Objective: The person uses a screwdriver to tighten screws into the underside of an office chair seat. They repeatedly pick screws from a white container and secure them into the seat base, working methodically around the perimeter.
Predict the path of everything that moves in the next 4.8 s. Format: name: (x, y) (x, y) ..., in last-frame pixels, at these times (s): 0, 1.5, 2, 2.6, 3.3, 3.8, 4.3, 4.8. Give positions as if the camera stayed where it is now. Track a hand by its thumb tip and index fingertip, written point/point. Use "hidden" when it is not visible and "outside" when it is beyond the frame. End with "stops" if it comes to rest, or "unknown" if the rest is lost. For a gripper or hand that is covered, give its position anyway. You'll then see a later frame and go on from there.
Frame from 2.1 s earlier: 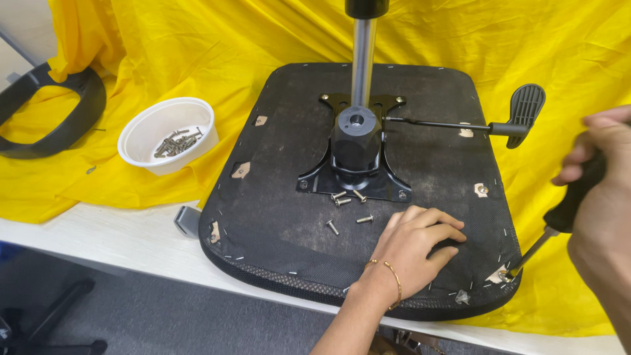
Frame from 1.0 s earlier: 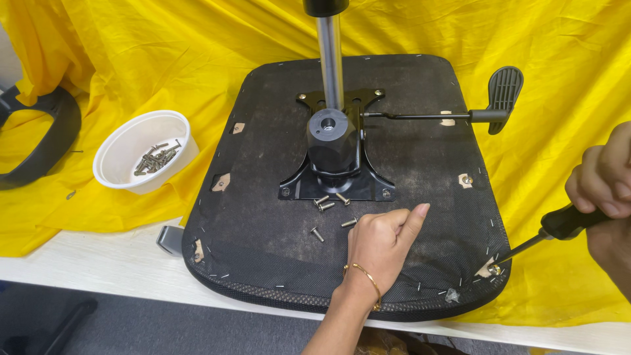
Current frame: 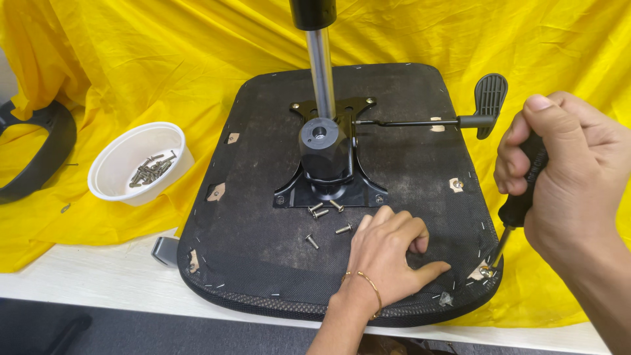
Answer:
black-handled screwdriver: (516, 209) (500, 223) (548, 206) (547, 212) (568, 212) (565, 230) (556, 215) (560, 202)
left hand: (444, 271)/(414, 257) (450, 266)/(444, 233) (474, 274)/(455, 243) (487, 284)/(481, 266) (483, 279)/(483, 264) (484, 279)/(483, 263) (483, 280)/(476, 265) (487, 279)/(473, 266)
right hand: (539, 103)/(523, 143) (469, 174)/(459, 169) (611, 107)/(580, 132) (579, 154)/(548, 182) outside/(620, 153) outside/(622, 200) (630, 135)/(563, 185) outside/(602, 149)

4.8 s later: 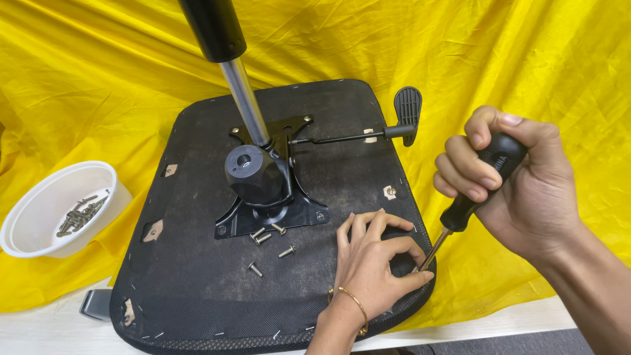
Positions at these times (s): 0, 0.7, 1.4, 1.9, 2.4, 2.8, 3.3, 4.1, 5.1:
black-handled screwdriver: (463, 206) (427, 221) (410, 205) (429, 201) (424, 207) (439, 208) (452, 184) (366, 215) (339, 224)
small metal screw: (417, 272) (422, 278) (424, 277) (425, 276) (425, 277) (419, 273) (407, 230) hidden hidden
left hand: (428, 281)/(415, 271) (434, 285)/(408, 280) (449, 285)/(415, 234) (447, 287)/(417, 243) (428, 289)/(420, 257) (432, 288)/(417, 256) (436, 280)/(407, 220) (442, 270)/(408, 234) (422, 278)/(414, 236)
right hand: (506, 114)/(488, 154) (447, 111)/(404, 158) (387, 178)/(391, 139) (442, 172)/(440, 108) (402, 180)/(412, 135) (427, 167)/(444, 123) (476, 128)/(459, 139) (367, 228)/(349, 217) (328, 268)/(295, 257)

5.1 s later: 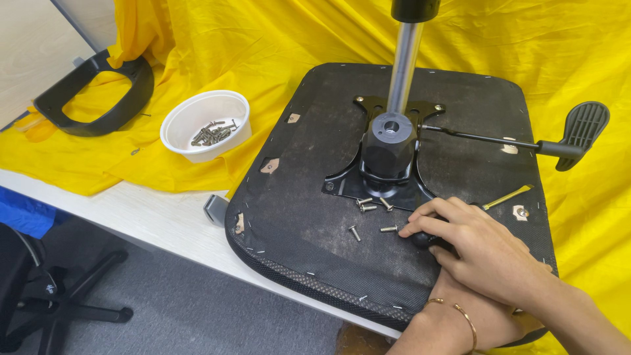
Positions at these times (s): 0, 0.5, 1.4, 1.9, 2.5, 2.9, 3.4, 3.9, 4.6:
black-handled screwdriver: (463, 217) (468, 219) (478, 219) (466, 215) (465, 217) (462, 217) (462, 221) stops
left hand: (529, 306)/(532, 261) (538, 291)/(538, 245) (550, 289)/(537, 245) (549, 299)/(534, 253) (547, 279)/(538, 233) (548, 284)/(531, 238) (546, 303)/(542, 252) (544, 297)/(532, 244) (546, 294)/(535, 239)
right hand: (434, 256)/(403, 233) (431, 257)/(405, 230) (475, 238)/(469, 210) (459, 236)/(455, 203) (456, 236)/(452, 203) (448, 230)/(451, 198) (447, 234)/(449, 204) (449, 235)/(450, 204) (450, 239)/(450, 206)

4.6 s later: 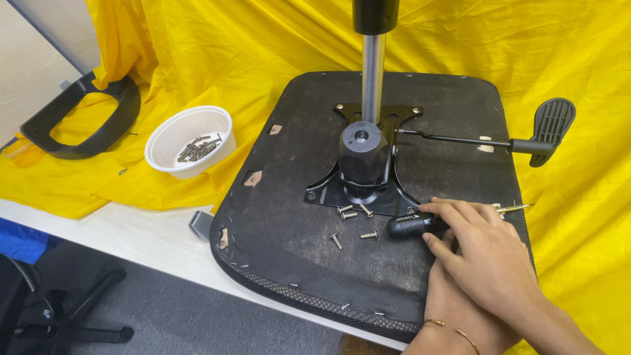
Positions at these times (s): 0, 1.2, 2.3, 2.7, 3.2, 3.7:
black-handled screwdriver: (436, 222) (437, 222) (436, 201) stops
small metal screw: hidden hidden (493, 239) (505, 265) (519, 295) hidden
left hand: (519, 288)/(506, 234) (501, 303)/(509, 263) (473, 260)/(486, 239) (463, 251)/(473, 244) (454, 243)/(465, 243) (448, 240)/(464, 239)
right hand: (424, 239)/(423, 206) (425, 239)/(421, 207) (480, 266)/(496, 231) (492, 286)/(503, 281) (513, 309)/(503, 300) (515, 306)/(506, 295)

